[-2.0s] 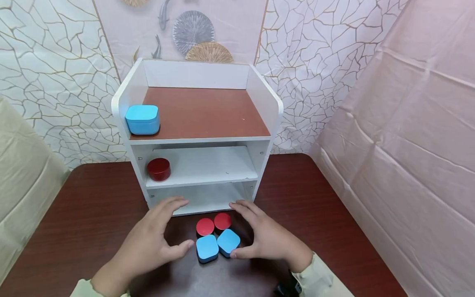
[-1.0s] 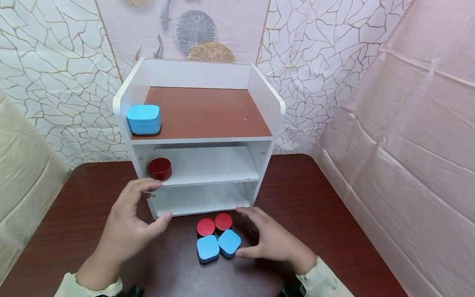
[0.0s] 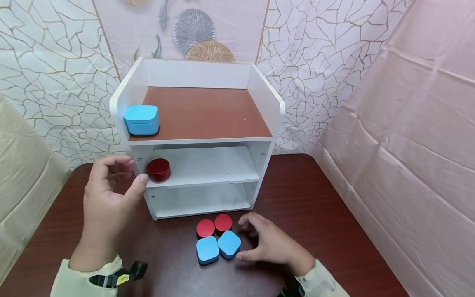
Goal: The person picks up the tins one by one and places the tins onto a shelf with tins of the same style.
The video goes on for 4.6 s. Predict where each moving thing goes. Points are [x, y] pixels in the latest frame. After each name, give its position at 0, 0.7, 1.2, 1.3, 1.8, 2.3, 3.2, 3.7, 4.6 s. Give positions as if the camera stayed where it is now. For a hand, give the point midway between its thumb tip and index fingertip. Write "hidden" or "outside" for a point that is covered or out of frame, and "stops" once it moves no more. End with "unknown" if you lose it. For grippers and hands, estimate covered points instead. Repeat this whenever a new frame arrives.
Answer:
left hand: [144, 167] [136, 156] stops
right hand: [242, 238] [241, 241] [238, 242] stops

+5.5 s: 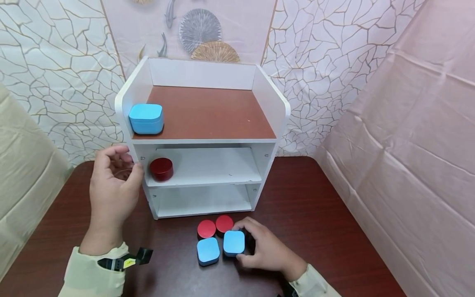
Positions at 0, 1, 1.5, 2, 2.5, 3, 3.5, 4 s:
blue square tin: [234, 243] [230, 243] [226, 240] [226, 236] [226, 232] [227, 229] [228, 225] [230, 220]
right hand: [239, 242] [236, 242] [232, 239] [231, 236] [231, 230] [232, 227] [233, 222] [234, 217]

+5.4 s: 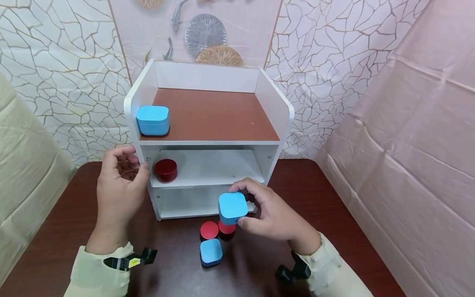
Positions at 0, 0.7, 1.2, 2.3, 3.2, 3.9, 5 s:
blue square tin: [232, 208] [232, 197] [231, 186] [228, 159] [223, 136] [220, 124] [201, 116]
right hand: [238, 205] [238, 194] [238, 183] [234, 156] [230, 131] [228, 119] [208, 113]

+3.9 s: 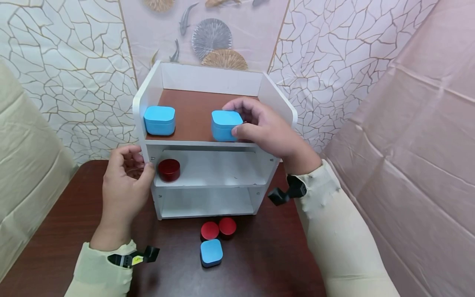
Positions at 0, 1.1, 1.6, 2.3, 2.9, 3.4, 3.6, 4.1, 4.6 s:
blue square tin: [226, 125] [207, 117] [204, 120] stops
right hand: [234, 121] [214, 114] [212, 118] [210, 120] [211, 122] [210, 122] [209, 121] [211, 117] [212, 115]

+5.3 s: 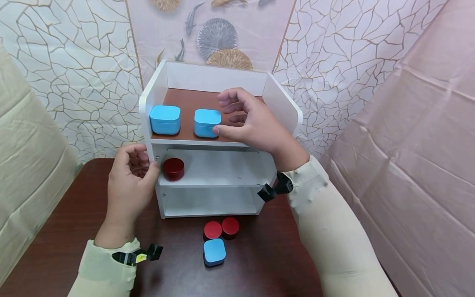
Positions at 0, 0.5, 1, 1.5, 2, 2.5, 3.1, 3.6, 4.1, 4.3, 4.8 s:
right hand: [222, 115] [236, 117] [246, 124] [249, 141] [245, 162] [239, 183] [231, 206] [229, 218] [227, 227] [227, 231] [226, 238]

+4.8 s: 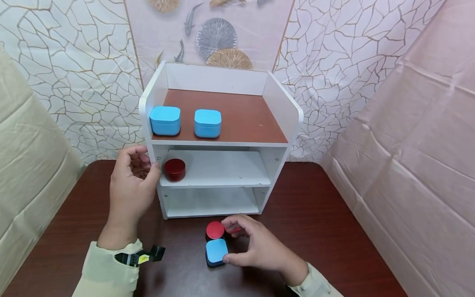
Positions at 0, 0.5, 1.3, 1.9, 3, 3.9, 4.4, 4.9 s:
right hand: [228, 238] [227, 241] [225, 244] [224, 247] [223, 250] stops

